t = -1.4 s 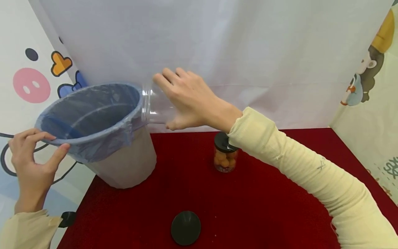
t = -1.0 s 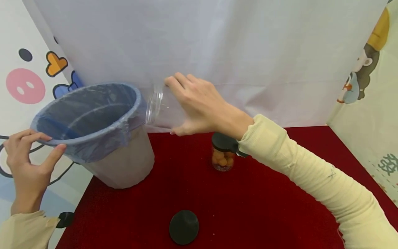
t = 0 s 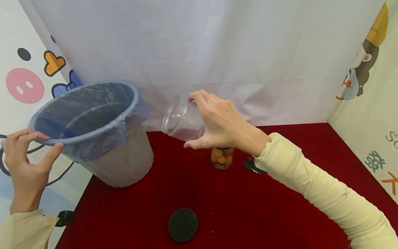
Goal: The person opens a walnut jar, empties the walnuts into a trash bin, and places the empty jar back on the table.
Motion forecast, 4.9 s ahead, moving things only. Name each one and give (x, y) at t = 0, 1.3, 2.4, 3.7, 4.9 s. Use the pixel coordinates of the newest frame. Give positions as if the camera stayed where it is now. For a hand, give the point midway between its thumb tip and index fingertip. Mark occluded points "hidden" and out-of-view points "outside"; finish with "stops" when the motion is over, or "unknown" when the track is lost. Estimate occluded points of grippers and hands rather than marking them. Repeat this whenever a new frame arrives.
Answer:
empty clear plastic jar: (183, 121) (197, 140) (206, 154) (219, 173) (226, 196)
right hand: (186, 124) (197, 142) (206, 155) (217, 171) (224, 194)

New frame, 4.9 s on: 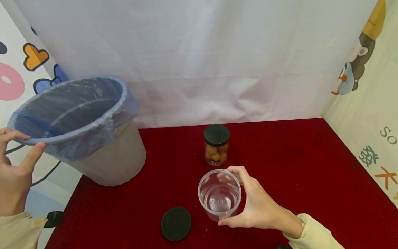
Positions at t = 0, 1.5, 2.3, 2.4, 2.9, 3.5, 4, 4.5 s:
empty clear plastic jar: (220, 196) (219, 215) (221, 217) stops
left hand: (42, 137) (41, 136) (42, 136) (43, 137) (43, 138) (53, 135) (67, 133) (90, 127)
right hand: (217, 193) (216, 210) (217, 215) (217, 216) (226, 212) (241, 189) (246, 177) (246, 168)

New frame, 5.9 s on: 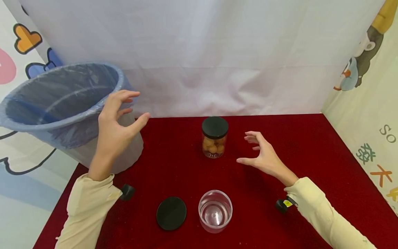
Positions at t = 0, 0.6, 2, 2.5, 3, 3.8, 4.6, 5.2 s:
black round jar lid: (215, 127) (215, 127) (215, 127) (212, 127) (208, 126) (202, 126) (200, 129) (199, 131)
left hand: (144, 106) (167, 106) (197, 110) (207, 114) (209, 118) (209, 127) (205, 123) (203, 131)
right hand: (236, 145) (230, 141) (213, 138) (210, 137) (209, 135) (207, 135) (205, 138) (206, 140)

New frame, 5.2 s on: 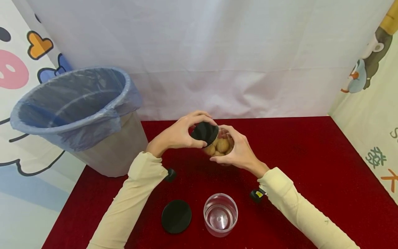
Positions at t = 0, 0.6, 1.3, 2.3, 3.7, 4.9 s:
black round jar lid: (205, 133) (204, 135) (204, 137) (206, 137) (206, 140) (205, 142)
left hand: (208, 134) (208, 129) (206, 140) (211, 135) (210, 138) (208, 143)
right hand: (211, 142) (210, 145) (211, 145) (212, 147) (213, 149) (212, 150)

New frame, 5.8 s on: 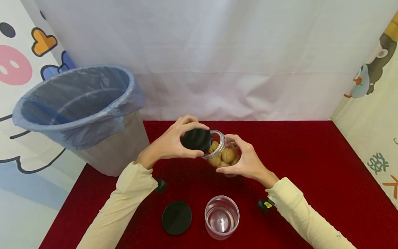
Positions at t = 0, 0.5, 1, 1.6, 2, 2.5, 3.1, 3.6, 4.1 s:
black round jar lid: (197, 140) (192, 142) (188, 144) (186, 147) (186, 148) (186, 149) (187, 152) (188, 154) (190, 156)
left hand: (203, 141) (198, 142) (194, 145) (192, 148) (192, 148) (193, 150) (193, 152) (193, 154) (195, 156)

